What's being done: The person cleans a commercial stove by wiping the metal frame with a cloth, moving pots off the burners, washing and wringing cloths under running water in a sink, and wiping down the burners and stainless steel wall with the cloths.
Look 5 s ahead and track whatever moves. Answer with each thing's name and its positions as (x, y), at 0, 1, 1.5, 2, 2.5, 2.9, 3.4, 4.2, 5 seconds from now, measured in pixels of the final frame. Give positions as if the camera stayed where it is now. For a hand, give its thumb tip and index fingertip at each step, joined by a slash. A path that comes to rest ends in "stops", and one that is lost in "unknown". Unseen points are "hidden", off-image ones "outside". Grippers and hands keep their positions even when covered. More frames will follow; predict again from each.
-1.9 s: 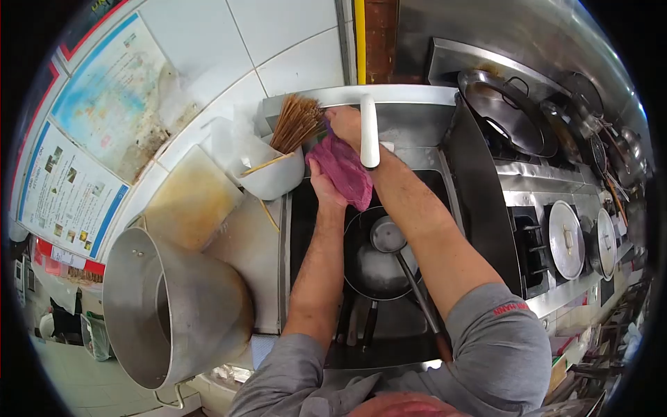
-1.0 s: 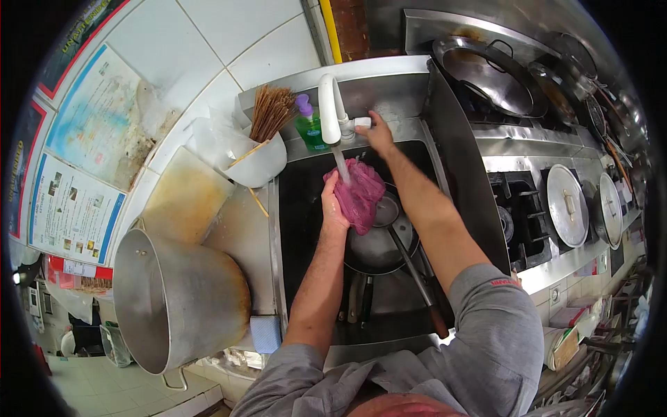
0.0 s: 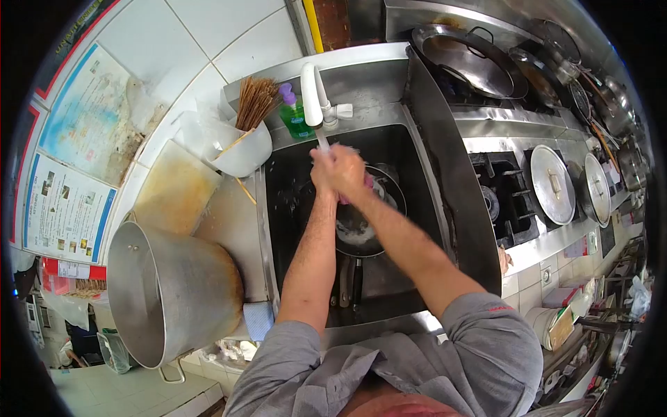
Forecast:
pink cloth: (342, 179) (339, 182) (353, 176) (327, 171) (327, 170) (335, 175) (339, 179) (328, 172) (343, 168)
left hand: (316, 153)/(333, 152) (323, 154)/(331, 158) (346, 141)/(349, 136) (303, 157)/(319, 150) (338, 159)/(326, 159) (315, 157)/(329, 155) (327, 159)/(323, 149) (334, 158)/(325, 158) (336, 171)/(329, 159)
right hand: (320, 156)/(331, 155) (341, 150)/(343, 152) (370, 152)/(344, 155) (343, 158)/(342, 154) (339, 156)/(330, 160) (337, 157)/(339, 155) (345, 159)/(340, 161) (331, 158)/(326, 163) (357, 153)/(352, 156)

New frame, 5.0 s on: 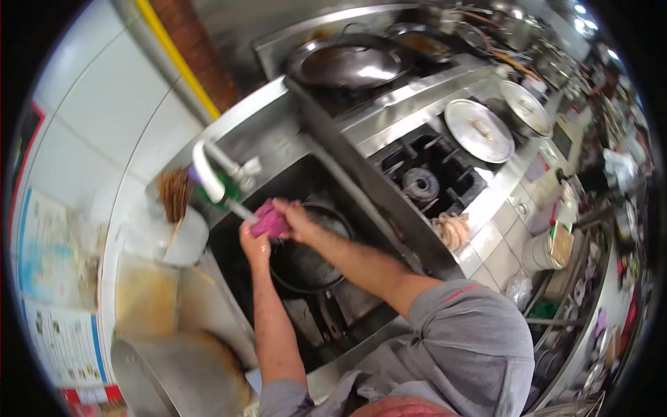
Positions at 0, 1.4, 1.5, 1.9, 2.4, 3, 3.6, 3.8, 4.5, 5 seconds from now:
pink cloth: (270, 220) (249, 229) (250, 230) (272, 225) (268, 222) (260, 230) (264, 229) (266, 220) (264, 216) (269, 229)
left hand: (265, 225)/(255, 218) (242, 217)/(249, 218) (244, 223)/(252, 221) (253, 224)/(254, 216) (291, 214)/(258, 199) (255, 220)/(267, 215) (262, 213)/(252, 211) (281, 212)/(250, 207) (245, 218)/(257, 212) (253, 222)/(249, 217)
right hand: (276, 200)/(274, 205) (253, 216)/(254, 222) (251, 224)/(260, 225) (273, 203)/(267, 211) (263, 199)/(243, 210) (259, 233)/(261, 227) (270, 215)/(263, 225) (259, 200)/(244, 213) (263, 199)/(261, 203) (261, 211)/(256, 211)

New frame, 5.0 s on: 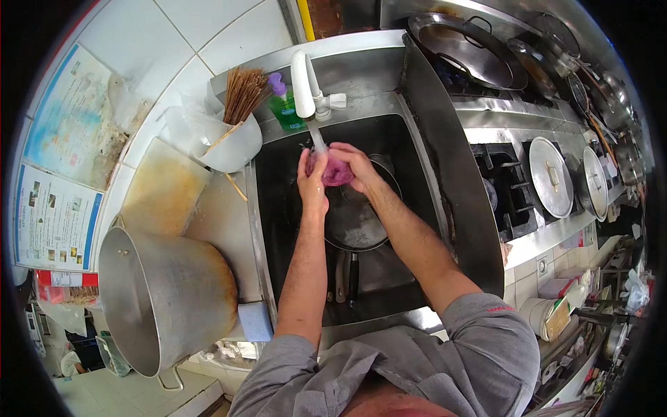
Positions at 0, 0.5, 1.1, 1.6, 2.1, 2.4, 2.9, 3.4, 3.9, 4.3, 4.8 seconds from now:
pink cloth: (333, 170) (334, 155) (325, 167) (330, 173) (334, 171) (342, 167) (327, 172) (316, 193) (319, 230) (336, 263) (356, 289)
left hand: (323, 155)/(318, 149) (351, 155)/(318, 144) (318, 156)/(326, 157) (321, 153)/(317, 152) (323, 144)/(328, 146) (352, 161)/(340, 151) (335, 162)/(320, 156) (303, 182)/(317, 180) (324, 206)/(338, 213) (354, 232)/(356, 244) (389, 279)/(381, 286)
right hand: (334, 148)/(326, 146) (345, 135)/(323, 147) (320, 170)/(323, 165) (329, 170)/(328, 158) (332, 155)/(328, 152) (334, 102)/(341, 89) (345, 146)/(326, 151) (309, 198)/(313, 192) (300, 240)/(306, 236) (323, 288)/(321, 280) (333, 310)/(336, 304)

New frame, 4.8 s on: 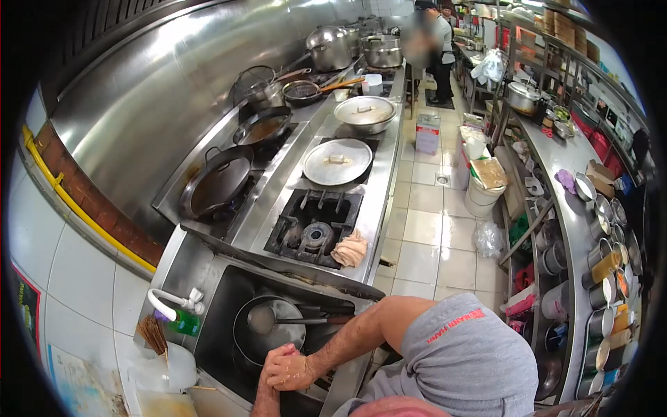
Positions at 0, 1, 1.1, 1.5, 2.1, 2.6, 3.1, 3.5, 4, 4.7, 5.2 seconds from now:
pink cloth: (279, 365) (307, 378) (306, 382) (375, 358) (486, 213) (472, 162) (466, 134) (455, 114) (447, 95) (457, 77) (452, 82)
left hand: (287, 342)/(291, 350) (326, 365)/(321, 374) (332, 373)/(327, 382) (340, 340)/(355, 342) (475, 222)/(470, 216) (473, 143)/(471, 141) (465, 123)/(461, 115) (448, 120)/(447, 117) (436, 88)/(440, 91) (445, 82)/(440, 81) (442, 85)/(441, 86)
right hand: (287, 386)/(281, 382) (307, 405)/(301, 402) (313, 405)/(306, 402) (394, 369)/(385, 354) (500, 195)/(492, 189) (469, 171)/(466, 156) (462, 133)/(462, 133) (458, 107)/(457, 108) (452, 84)/(450, 87) (454, 75)/(455, 78) (459, 72)/(458, 74)

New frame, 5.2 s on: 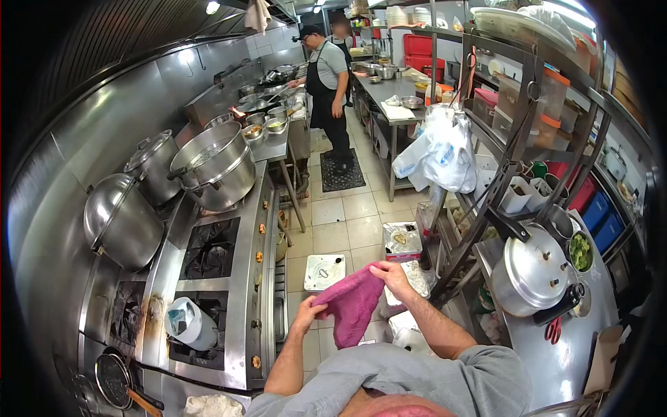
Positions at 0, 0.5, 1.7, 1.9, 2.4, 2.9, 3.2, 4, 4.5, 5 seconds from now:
pink cloth: (352, 302) (316, 225) (321, 274) (320, 270) (317, 268) (314, 276) (325, 297) (303, 330) (232, 337) (227, 326)
left hand: (328, 306)/(327, 302) (301, 277)/(304, 264) (279, 270)/(278, 263) (282, 271)/(276, 257) (280, 274)/(271, 257) (267, 282)/(268, 276) (292, 298)/(288, 287) (288, 349)/(282, 347) (208, 352)/(207, 349) (148, 394)/(149, 392)
right hand: (371, 269)/(370, 272) (347, 251)/(344, 243) (362, 234)/(364, 227) (362, 231)/(363, 223) (359, 243)/(356, 227) (352, 245)/(353, 238) (344, 267)/(344, 251) (315, 304)/(309, 299) (228, 326)/(225, 325) (224, 314)/(223, 313)

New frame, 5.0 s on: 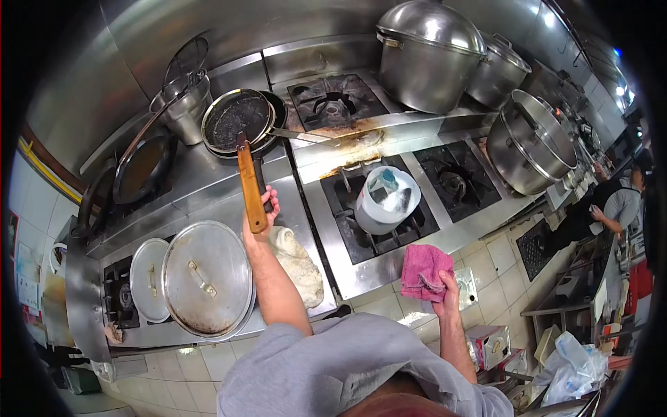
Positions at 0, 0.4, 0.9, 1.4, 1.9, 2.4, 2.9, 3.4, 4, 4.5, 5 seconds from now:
pink cloth: (425, 272) (426, 278) (408, 296) (346, 327) (290, 257) (286, 250) stops
frying pan stacked with wire strainers: (241, 122) (243, 129) (166, 224) (105, 335) (108, 312) (114, 304) (127, 291) stops
square metal oil tin: (461, 290) (461, 290) (461, 290) (461, 290) (461, 290) (461, 290) (461, 290) (455, 289) (443, 297) (396, 313) (364, 321)
left hand: (265, 192)/(267, 189) (267, 190)/(266, 192) (220, 349)/(220, 347) (154, 384)/(155, 389) (140, 350)/(141, 352) (140, 354)/(142, 348) (343, 293)/(338, 292) (339, 283)/(333, 287) (340, 283)/(332, 282) (340, 284)/(328, 283) (345, 287)/(333, 283)
right hand: (443, 271)/(438, 262) (442, 279)/(440, 266) (425, 301)/(420, 284) (359, 333)/(358, 314) (294, 267)/(299, 258) (379, 318)/(386, 312) (449, 293)/(449, 293) (454, 287)/(457, 288) (442, 294)/(440, 296) (393, 305)/(391, 306) (360, 313)/(361, 310)

